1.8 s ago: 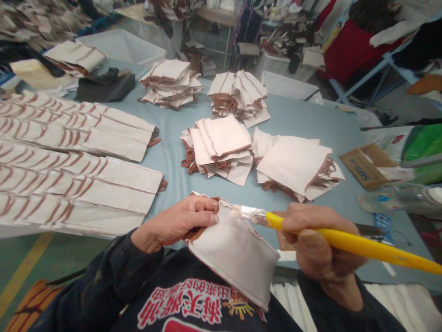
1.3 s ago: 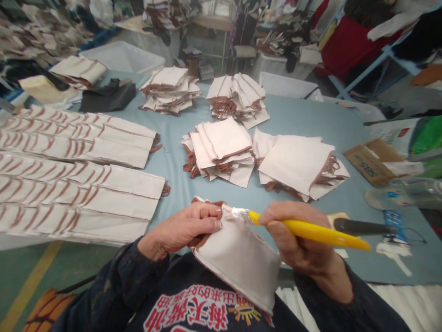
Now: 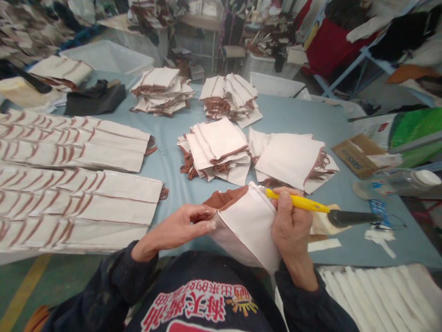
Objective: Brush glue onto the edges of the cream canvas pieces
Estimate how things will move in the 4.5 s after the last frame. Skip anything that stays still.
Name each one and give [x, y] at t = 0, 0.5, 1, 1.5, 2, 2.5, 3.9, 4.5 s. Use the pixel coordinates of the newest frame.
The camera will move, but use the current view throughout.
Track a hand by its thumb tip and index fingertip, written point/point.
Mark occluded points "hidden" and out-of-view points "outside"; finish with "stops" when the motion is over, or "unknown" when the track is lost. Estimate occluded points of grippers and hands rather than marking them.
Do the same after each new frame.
yellow-handled glue brush: [294, 200] [282, 197] [290, 237] [290, 230] [276, 243] [280, 245] [290, 269] [276, 245]
cream canvas piece with brown trim: [243, 224] [232, 230] [241, 246] [238, 249] [234, 246] [234, 231] [224, 212] [224, 211]
left hand: [218, 223]/[219, 228] [224, 236]/[216, 249] [228, 233]/[224, 237] [224, 231]/[221, 237] [223, 228]/[222, 229] [219, 224]/[214, 226] [211, 237]/[215, 251] [212, 235]/[215, 250]
right hand: [283, 194]/[272, 193] [281, 191]/[269, 193] [273, 230]/[258, 230] [271, 229]/[259, 229] [260, 238]/[251, 240] [269, 238]/[260, 237] [268, 255]/[257, 258] [268, 236]/[256, 245]

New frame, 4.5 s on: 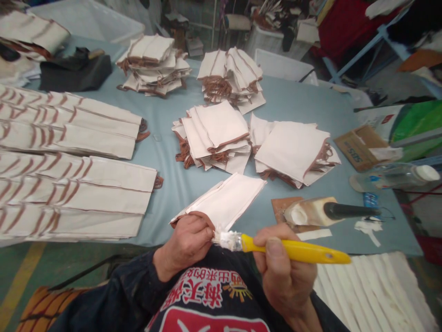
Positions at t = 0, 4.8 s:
yellow-handled glue brush: [280, 247] [316, 196]
cream canvas piece with brown trim: [221, 205] [122, 122]
cream canvas piece with brown trim: [220, 125] [213, 150]
left hand: [207, 230]/[211, 246] [214, 113]/[213, 123]
right hand: [271, 237]/[257, 245] [298, 191]/[291, 185]

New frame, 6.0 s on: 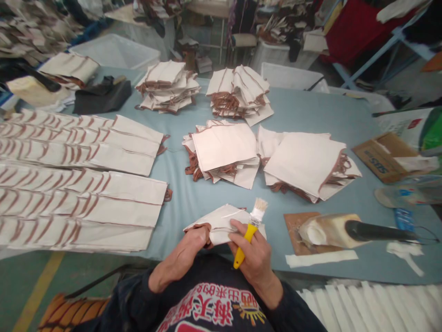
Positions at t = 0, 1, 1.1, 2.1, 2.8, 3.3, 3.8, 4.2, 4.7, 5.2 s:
yellow-handled glue brush: [249, 233] [268, 237] [263, 237] [360, 267] [334, 240] [335, 253] [336, 253] [327, 258] [333, 258] [346, 273]
cream canvas piece with brown trim: [221, 226] [237, 228] [238, 229] [231, 224] [238, 223] [238, 221] [237, 220] [236, 221] [236, 220] [245, 224]
left hand: [206, 230]/[211, 247] [234, 219]/[232, 244] [239, 221]/[232, 242] [220, 238]/[221, 240] [236, 241]/[233, 242] [235, 235]/[231, 233] [234, 233]/[231, 232] [230, 233]/[230, 232] [232, 232]/[232, 232] [238, 232]/[238, 233]
right hand: [232, 239]/[229, 237] [251, 243]/[248, 240] [248, 243]/[245, 240] [374, 270]/[350, 257] [332, 233]/[323, 235] [331, 250]/[325, 250] [352, 252]/[333, 247] [339, 260]/[329, 255] [350, 263]/[332, 256] [345, 265]/[341, 270]

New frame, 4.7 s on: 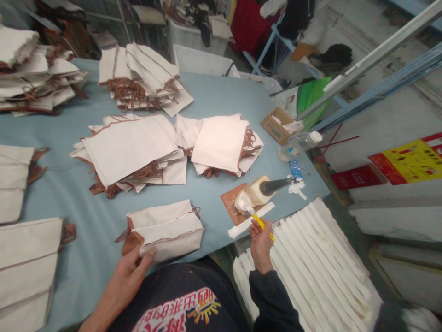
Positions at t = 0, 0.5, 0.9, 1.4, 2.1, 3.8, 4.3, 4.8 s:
yellow-handled glue brush: [258, 219] [262, 230] [232, 224] [166, 288] [151, 283] outside outside outside
cream canvas piece with brown trim: [163, 231] [167, 233] [164, 244] [137, 269] [135, 283] [142, 285] [105, 263] [117, 252]
left hand: [156, 248]/[162, 245] [153, 250]/[163, 246] [139, 270]/[158, 262] [101, 304]/[136, 274] [102, 309]/[139, 271] [107, 310]/[110, 321] [94, 310]/[120, 307] [98, 308]/[124, 299]
right hand: [267, 218]/[258, 218] [258, 225]/[261, 228] [231, 205]/[229, 217] [172, 279]/[163, 282] [154, 284]/[151, 277] unknown

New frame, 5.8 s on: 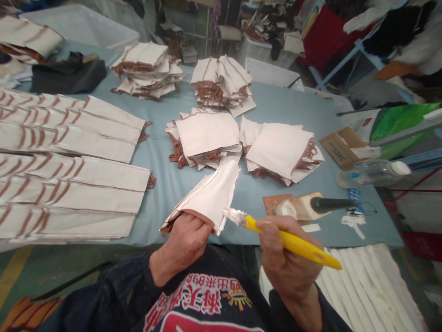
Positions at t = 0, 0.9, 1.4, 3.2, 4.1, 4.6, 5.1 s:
yellow-handled glue brush: [280, 237] [271, 195] [256, 199] [283, 237] [301, 247] [285, 250] [312, 227]
cream canvas piece with brown trim: [209, 198] [213, 219] [215, 232] [227, 240] [216, 213] [217, 209] [232, 223]
left hand: [203, 226]/[216, 228] [208, 248]/[221, 255] [210, 271]/[227, 263] [208, 245]/[210, 250] [210, 235]/[222, 241] [208, 233]/[217, 241] [215, 225]/[208, 225]
right hand: [264, 223]/[258, 230] [268, 192]/[260, 191] [254, 200]/[245, 192] [264, 229]/[255, 233] [277, 235]/[266, 241] [279, 238]/[264, 246] [330, 218]/[305, 225]

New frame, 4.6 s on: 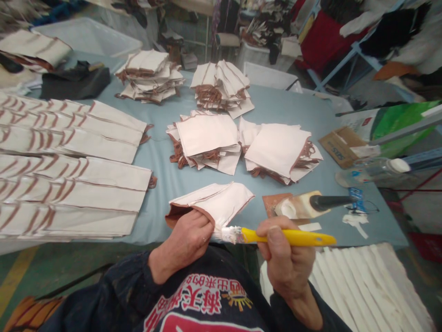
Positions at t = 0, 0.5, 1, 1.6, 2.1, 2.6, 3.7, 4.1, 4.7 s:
yellow-handled glue brush: [276, 237] [302, 216] [274, 190] [245, 186] [291, 206] [274, 235] [281, 183] [283, 199] [289, 194]
cream canvas piece with brown trim: [214, 205] [228, 216] [232, 222] [223, 218] [226, 220] [236, 227] [226, 194] [225, 200] [219, 181]
left hand: [205, 227]/[215, 235] [211, 217]/[205, 218] [215, 224]/[200, 222] [219, 215]/[218, 204] [197, 231]/[218, 224] [229, 212]/[231, 210] [212, 205]/[213, 199] [216, 201]/[218, 200] [212, 202]/[214, 211]
right hand: [270, 226]/[257, 235] [318, 205]/[296, 214] [280, 181]/[260, 187] [242, 181]/[236, 181] [288, 210]/[276, 200] [265, 236]/[262, 232] [270, 177]/[258, 181] [264, 189]/[254, 193] [278, 191]/[267, 194]

